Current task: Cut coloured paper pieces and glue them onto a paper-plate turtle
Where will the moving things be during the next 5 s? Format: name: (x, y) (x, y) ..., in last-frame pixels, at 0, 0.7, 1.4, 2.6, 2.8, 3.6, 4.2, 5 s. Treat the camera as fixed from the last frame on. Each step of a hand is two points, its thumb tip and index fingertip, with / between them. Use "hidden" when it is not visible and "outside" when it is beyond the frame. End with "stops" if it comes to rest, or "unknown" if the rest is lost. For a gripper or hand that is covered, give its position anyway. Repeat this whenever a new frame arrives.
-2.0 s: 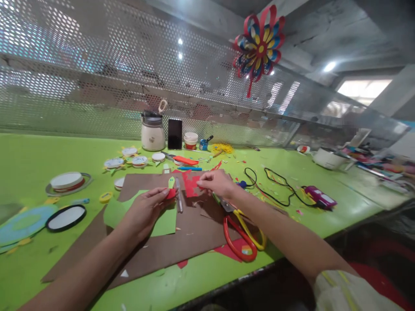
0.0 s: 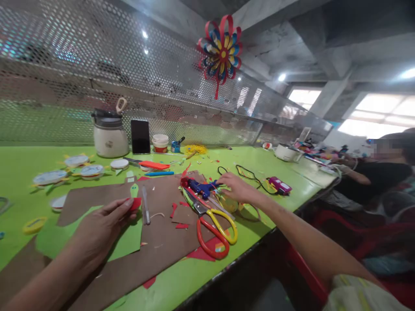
blue hot glue gun: (204, 188) (221, 159) (176, 196) (170, 205) stops
left hand: (136, 200)/(134, 202) (138, 205)/(135, 203) (139, 207)/(140, 207) (141, 207)/(144, 206) stops
right hand: (223, 190)/(216, 187) (218, 166)/(217, 163) (178, 209)/(178, 211) (172, 216)/(174, 221) stops

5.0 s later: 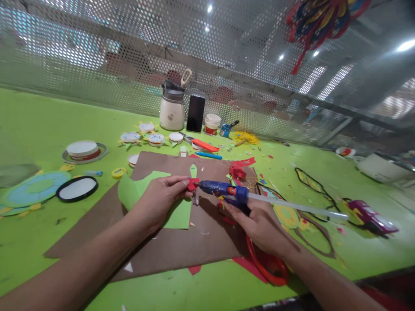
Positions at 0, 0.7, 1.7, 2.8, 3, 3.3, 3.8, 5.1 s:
blue hot glue gun: (225, 192) (223, 190) (234, 190) (257, 176) stops
left hand: (195, 181)/(197, 183) (194, 181)/(196, 184) (190, 179)/(193, 179) (192, 182)/(193, 180) (189, 180)/(188, 178) (186, 179)/(185, 178) (187, 179)/(187, 178) (195, 183)/(196, 185)
right hand: (226, 205)/(221, 207) (226, 203)/(223, 207) (240, 201)/(235, 195) (202, 171)/(199, 175) (201, 172)/(198, 173) (202, 182)/(196, 182) (201, 183)/(199, 187) (196, 182)/(198, 180)

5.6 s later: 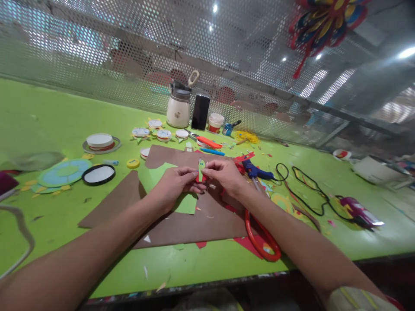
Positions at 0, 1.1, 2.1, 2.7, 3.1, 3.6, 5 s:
right hand: (202, 172)/(204, 173) (201, 171)/(203, 173) (202, 171)/(204, 172) (202, 171)/(203, 173) (202, 170)/(203, 172) (203, 173)/(203, 174) (200, 177)/(204, 181)

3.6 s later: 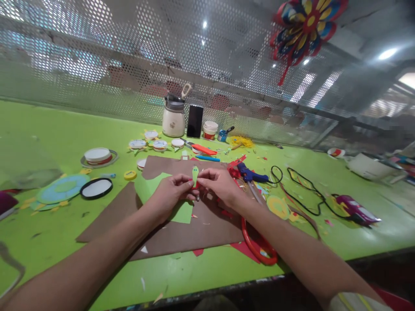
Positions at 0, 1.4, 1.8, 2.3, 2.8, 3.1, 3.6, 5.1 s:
small red paper cutout: (196, 184) (193, 186) (195, 186) (196, 186) (189, 175) (190, 177) stops
green paper turtle head: (195, 174) (196, 177) (195, 176) (195, 175) (184, 168) (185, 168) (186, 172) (187, 172)
left hand: (199, 183)/(195, 184) (193, 184)/(191, 184) (196, 183)/(193, 185) (199, 183)/(194, 185) (187, 177)/(185, 176) (188, 176)/(185, 177) (191, 178)/(186, 180) (190, 178)/(187, 180)
right hand: (197, 181)/(198, 181) (195, 185)/(200, 189) (196, 183)/(198, 187) (197, 185)/(198, 188) (218, 175)/(218, 178) (196, 267)/(198, 262) (183, 268)/(186, 264) (215, 210)/(216, 209)

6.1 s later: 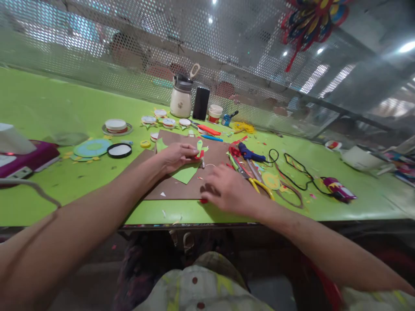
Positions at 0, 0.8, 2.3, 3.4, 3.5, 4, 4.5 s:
large brown paper sheet: (195, 181) (191, 173) hidden (200, 166) (201, 165) (198, 176) (194, 177)
yellow paper sheet: hidden (216, 195) hidden (215, 178) (216, 177) hidden hidden
left hand: (200, 152)/(196, 152) (202, 155)/(203, 150) (204, 156)/(204, 153) (203, 155)/(206, 155) (203, 155)/(205, 154) (201, 154)/(199, 152) (198, 152)/(195, 151)

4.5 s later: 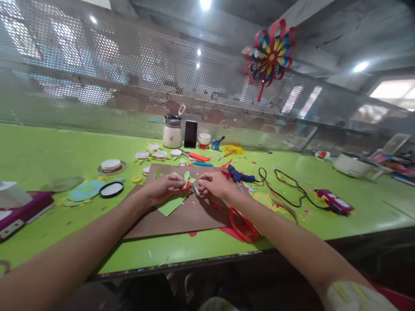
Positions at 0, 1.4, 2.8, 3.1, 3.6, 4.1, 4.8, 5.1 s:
small green paper scrap: hidden (159, 256) hidden hidden hidden hidden hidden (190, 205)
right hand: (199, 182)/(196, 184) (169, 262)/(168, 266) (172, 271)/(175, 245) (174, 268)/(176, 245) (187, 235)/(184, 235) (178, 245)/(182, 252) (179, 244)/(182, 254) (197, 211)/(198, 214)

